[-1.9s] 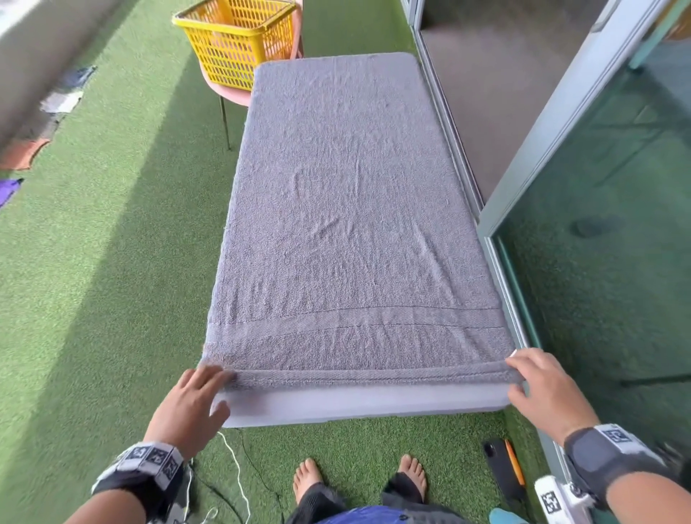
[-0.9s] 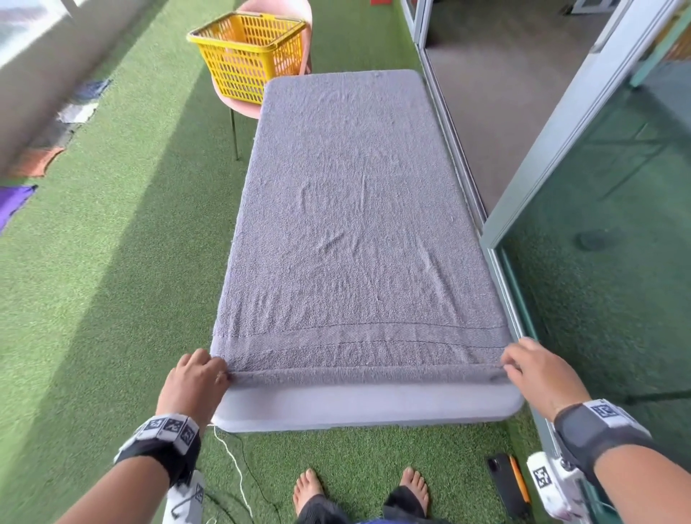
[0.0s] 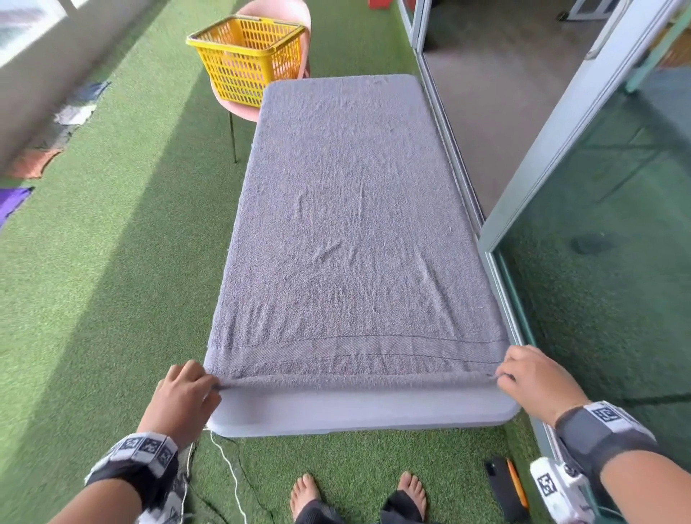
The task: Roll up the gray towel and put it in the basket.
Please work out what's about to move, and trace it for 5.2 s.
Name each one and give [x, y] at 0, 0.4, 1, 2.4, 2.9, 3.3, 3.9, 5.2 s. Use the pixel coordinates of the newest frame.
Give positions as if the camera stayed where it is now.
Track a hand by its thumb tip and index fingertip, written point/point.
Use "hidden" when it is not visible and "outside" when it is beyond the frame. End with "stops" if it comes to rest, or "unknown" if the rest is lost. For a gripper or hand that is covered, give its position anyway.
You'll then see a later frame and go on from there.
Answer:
left hand: [214, 400]/[215, 392] [218, 376]/[220, 375] [220, 388]/[219, 384] [229, 380]/[230, 376] [232, 387]/[234, 373] [234, 391]/[233, 387] [236, 383]/[239, 369] [235, 397]/[233, 391]
right hand: [500, 375]/[502, 387] [504, 366]/[497, 369] [498, 376]/[496, 382] [495, 364]/[492, 370] [495, 372]/[486, 360] [492, 366]/[491, 377] [492, 381]/[484, 366] [489, 369]/[492, 385]

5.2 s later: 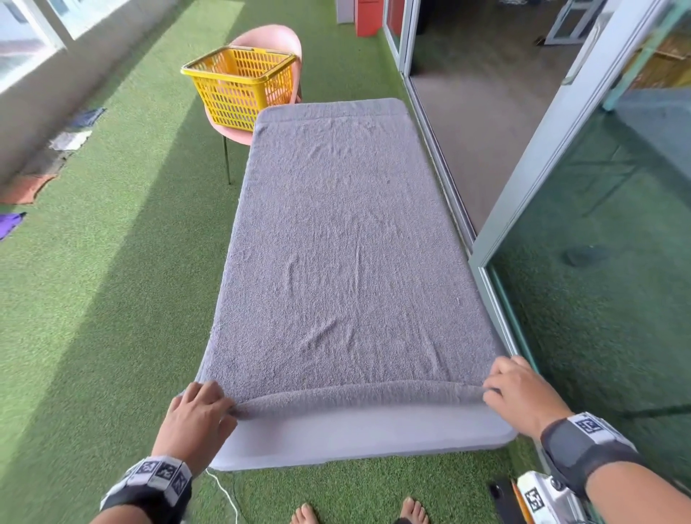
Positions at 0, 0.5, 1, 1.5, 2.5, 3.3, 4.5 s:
left hand: [229, 428]/[227, 422] [229, 410]/[233, 394] [229, 419]/[227, 414] [228, 411]/[235, 390] [217, 419]/[232, 393] [224, 399]/[230, 398] [231, 422]/[235, 392]
right hand: [487, 390]/[490, 407] [493, 394]/[481, 381] [485, 388]/[487, 403] [491, 395]/[478, 382] [490, 395]/[477, 383] [484, 372]/[481, 377] [483, 393]/[472, 378]

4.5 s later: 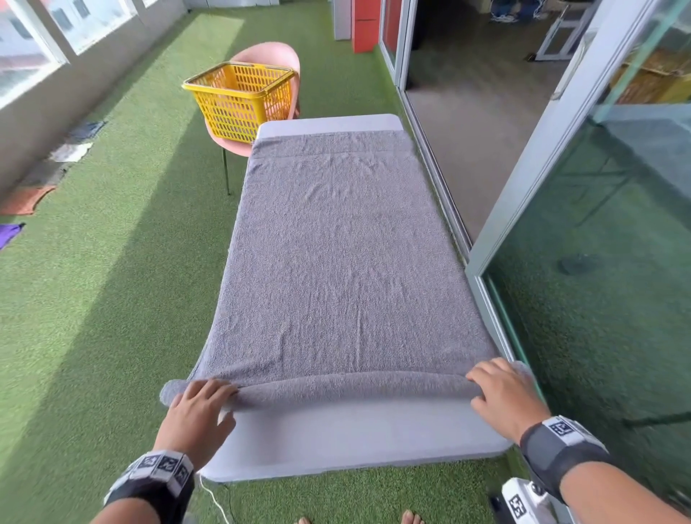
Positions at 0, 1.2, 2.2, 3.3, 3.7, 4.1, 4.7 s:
gray towel: [343, 267] [343, 274] [343, 276] [344, 278] [346, 286] stops
left hand: [228, 431]/[233, 401] [227, 430]/[229, 414] [233, 423]/[235, 402] [234, 408]/[239, 398] [241, 419]/[239, 417] [237, 396]/[240, 395] [238, 431]/[239, 415]
right hand: [479, 400]/[468, 385] [471, 399]/[465, 396] [470, 405]/[460, 382] [469, 392]/[457, 374] [463, 394]/[464, 401] [464, 377]/[464, 387] [467, 394]/[470, 399]

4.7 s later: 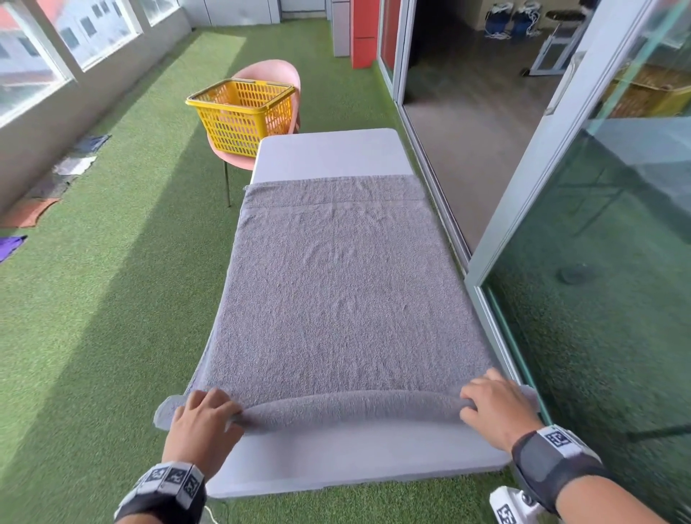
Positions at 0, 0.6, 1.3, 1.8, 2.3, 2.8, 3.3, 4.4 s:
gray towel: [343, 303] [344, 297] [344, 311] [344, 303] [344, 317] [344, 313] [343, 317] [342, 319]
left hand: [238, 445]/[238, 429] [236, 410]/[241, 400] [240, 415]/[233, 431] [238, 408]/[241, 399] [237, 423]/[229, 435] [233, 409]/[237, 402] [236, 432]/[235, 425] [240, 441]/[240, 424]
right hand: [467, 406]/[470, 411] [465, 397]/[454, 383] [463, 395]/[469, 410] [466, 389]/[458, 384] [464, 399]/[471, 413] [462, 389]/[456, 389] [462, 402]/[461, 404] [461, 399]/[455, 396]

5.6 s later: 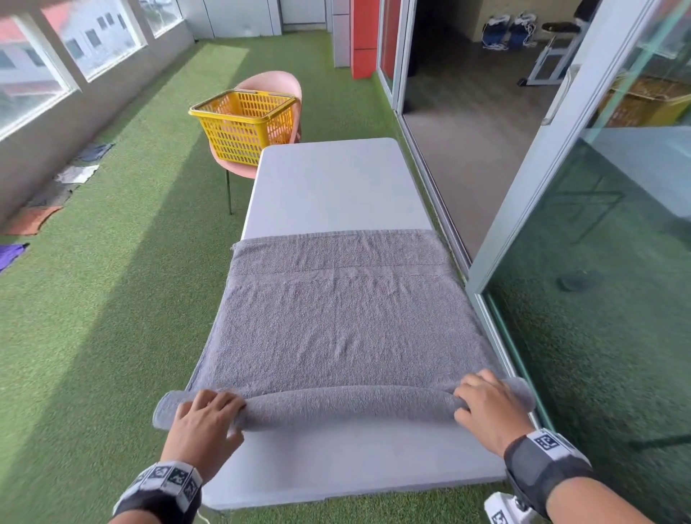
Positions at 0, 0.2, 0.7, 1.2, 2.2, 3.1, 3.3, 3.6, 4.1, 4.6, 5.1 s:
gray towel: [343, 332] [344, 338] [344, 340] [345, 337] [343, 346] [344, 357] [344, 355] [344, 352] [343, 362] [345, 364] [349, 367]
left hand: [240, 445]/[241, 422] [240, 434]/[232, 437] [234, 418]/[235, 411] [242, 438]/[243, 410] [240, 415]/[241, 415] [245, 420]/[232, 434] [243, 421]/[237, 415] [238, 416]/[245, 410] [245, 427]/[234, 435] [242, 408]/[240, 406] [246, 432]/[244, 416]
right hand: [459, 411]/[458, 409] [459, 405]/[466, 418] [461, 395]/[463, 399] [459, 407]/[454, 399] [468, 398]/[458, 397] [465, 403]/[466, 408] [460, 390]/[463, 391] [464, 403]/[449, 385] [460, 405]/[470, 412] [460, 399]/[454, 392] [456, 403]/[468, 407]

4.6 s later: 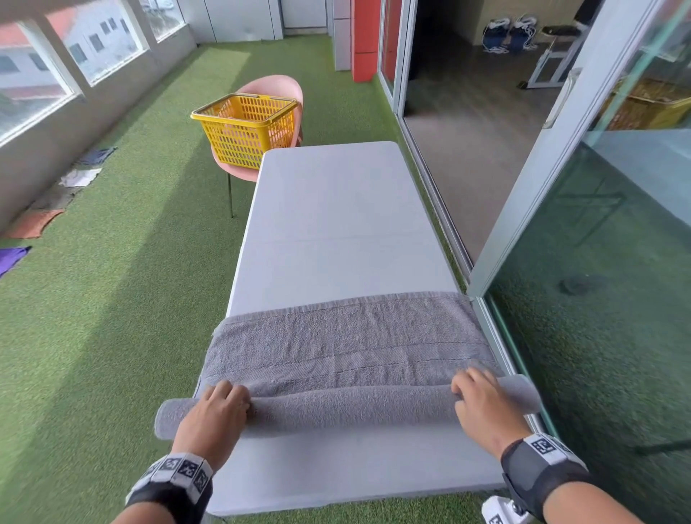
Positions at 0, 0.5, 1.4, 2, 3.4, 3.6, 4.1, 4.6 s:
gray towel: [347, 370] [351, 373] [348, 377] [348, 402] [346, 382] [341, 338] [323, 399] [253, 398]
left hand: [243, 414]/[242, 412] [247, 439]/[245, 422] [248, 441]/[251, 405] [247, 416]/[240, 425] [236, 407]/[240, 378] [279, 405]/[266, 399] [311, 450]/[320, 415] [223, 425]/[226, 381]
right hand: [462, 405]/[456, 398] [459, 409]/[471, 414] [462, 406]/[447, 379] [455, 391]/[458, 399] [452, 392]/[447, 371] [413, 397]/[425, 394] [343, 456]/[344, 373] [271, 420]/[262, 363]

